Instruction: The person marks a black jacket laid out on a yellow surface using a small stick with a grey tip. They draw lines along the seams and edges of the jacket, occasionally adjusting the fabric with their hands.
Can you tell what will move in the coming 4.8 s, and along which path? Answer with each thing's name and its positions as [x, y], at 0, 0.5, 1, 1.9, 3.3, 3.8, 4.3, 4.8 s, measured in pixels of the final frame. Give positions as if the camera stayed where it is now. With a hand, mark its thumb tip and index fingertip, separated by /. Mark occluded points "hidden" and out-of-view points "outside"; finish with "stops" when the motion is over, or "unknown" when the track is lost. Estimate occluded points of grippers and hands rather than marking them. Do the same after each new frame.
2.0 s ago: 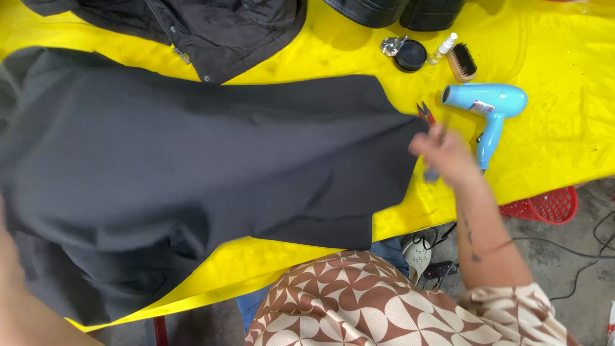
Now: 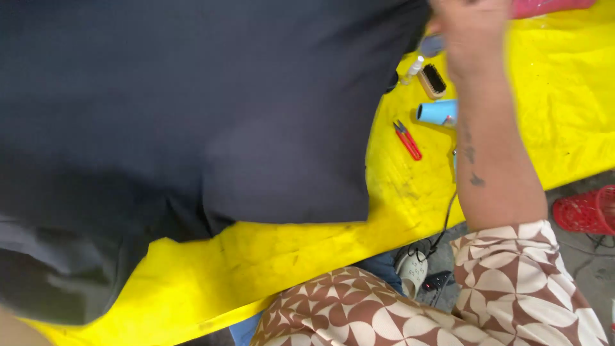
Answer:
black fabric jacket: [187, 120] [212, 191] stops
thin stick with grey tip: [440, 34] [397, 231] [408, 212] [400, 198] [386, 180] [368, 181] [394, 163] [400, 169]
right hand: outside/[445, 2] [382, 243]/[381, 239] [389, 214]/[377, 213] [389, 188]/[363, 197] [347, 184]/[353, 184] [332, 186]/[337, 185] [366, 159]/[362, 162] [370, 161]/[370, 161]

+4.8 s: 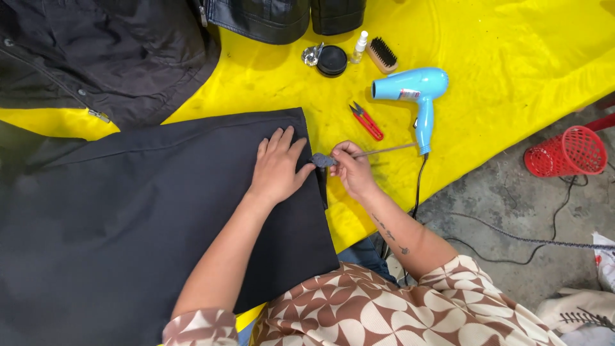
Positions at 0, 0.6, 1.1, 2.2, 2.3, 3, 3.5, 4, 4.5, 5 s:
thin stick with grey tip: [364, 154] [361, 161] [360, 162] [355, 162] [354, 162] [354, 162] [359, 156] [360, 147] [357, 132] [352, 164]
left hand: [311, 166]/[303, 142] [314, 166]/[300, 136] [313, 167]/[300, 136] [314, 166]/[299, 137] [315, 167]/[300, 137] [313, 167]/[300, 137] [313, 167]/[299, 131] [313, 165]/[299, 132] [311, 168]/[298, 131] [312, 192]/[297, 152]
right hand: [333, 150]/[334, 151] [329, 153]/[325, 151] [326, 155]/[325, 153] [323, 155]/[320, 154] [323, 155]/[321, 153] [323, 156]/[320, 154] [320, 151]/[323, 146] [321, 143]/[326, 137] [326, 150]/[330, 148] [314, 185]/[317, 171]

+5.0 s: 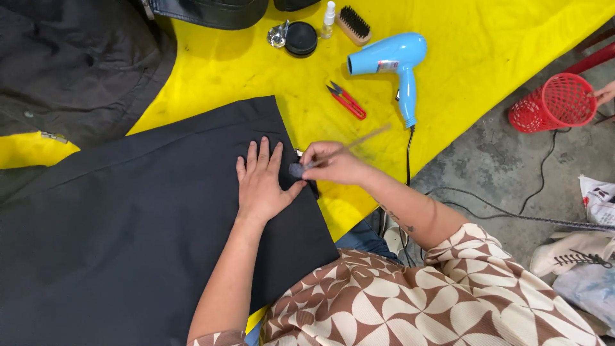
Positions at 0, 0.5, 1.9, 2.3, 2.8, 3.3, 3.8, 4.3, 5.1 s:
thin stick with grey tip: [339, 150] [326, 122] [330, 106] [333, 107] [336, 109] [337, 124] [331, 123] [328, 119] [329, 99]
right hand: [302, 177]/[303, 162] [289, 140]/[289, 130] [288, 123]/[289, 116] [291, 125]/[292, 117] [294, 135]/[297, 128] [296, 143]/[297, 137] [291, 150]/[292, 143] [288, 142]/[290, 136] [288, 122]/[290, 117]

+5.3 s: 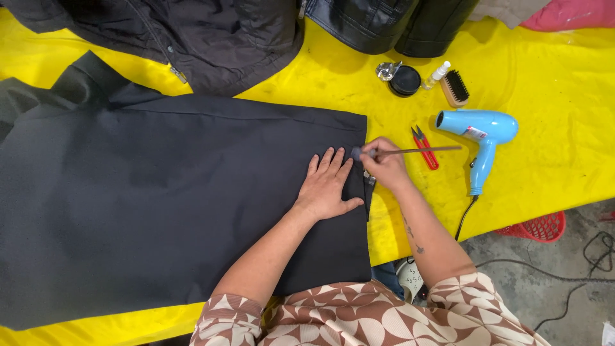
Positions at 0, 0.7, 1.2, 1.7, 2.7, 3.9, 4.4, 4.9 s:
thin stick with grey tip: [406, 151] [410, 143] [413, 139] [407, 139] [407, 138] [402, 135] [407, 145] [406, 142]
right hand: [361, 156]/[364, 150] [370, 139]/[371, 134] [371, 140]/[371, 135] [366, 138]/[368, 133] [364, 136]/[365, 134] [360, 142]/[361, 139] [362, 150]/[363, 148] [364, 149]/[362, 147]

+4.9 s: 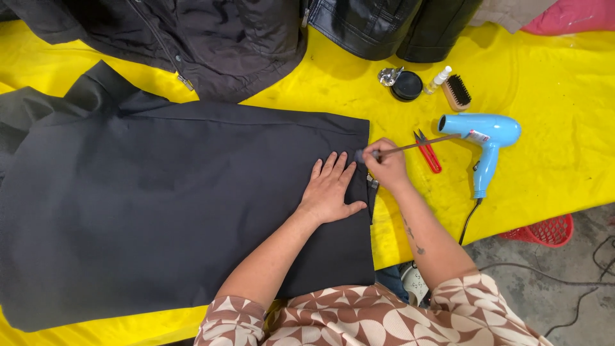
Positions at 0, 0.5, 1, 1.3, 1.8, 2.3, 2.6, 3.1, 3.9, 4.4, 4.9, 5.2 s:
thin stick with grey tip: [407, 146] [406, 143] [407, 149] [414, 144] [410, 144] [399, 150] [411, 148] [399, 158] [411, 159] [410, 157] [408, 151] [414, 145]
right hand: [366, 153]/[365, 152] [366, 148]/[366, 148] [367, 149]/[366, 148] [367, 158]/[370, 155] [365, 155]/[367, 153] [365, 152]/[365, 150] [368, 157]/[369, 155] [361, 162]/[362, 161] [366, 158]/[368, 158] [365, 161]/[368, 161] [365, 152]/[368, 153] [370, 144]/[373, 141]

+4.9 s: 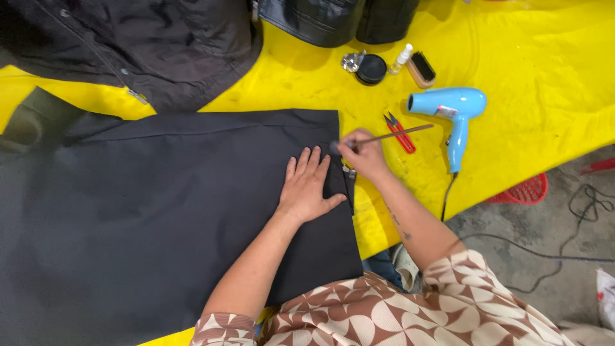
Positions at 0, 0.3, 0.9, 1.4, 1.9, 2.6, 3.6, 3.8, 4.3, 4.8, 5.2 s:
right hand: [339, 144]/[342, 144] [343, 135]/[345, 132] [338, 132]/[339, 129] [341, 124]/[343, 122] [339, 132]/[343, 128] [339, 131]/[341, 130] [335, 146]/[336, 145] [338, 140]/[341, 138] [342, 137]/[345, 137] stops

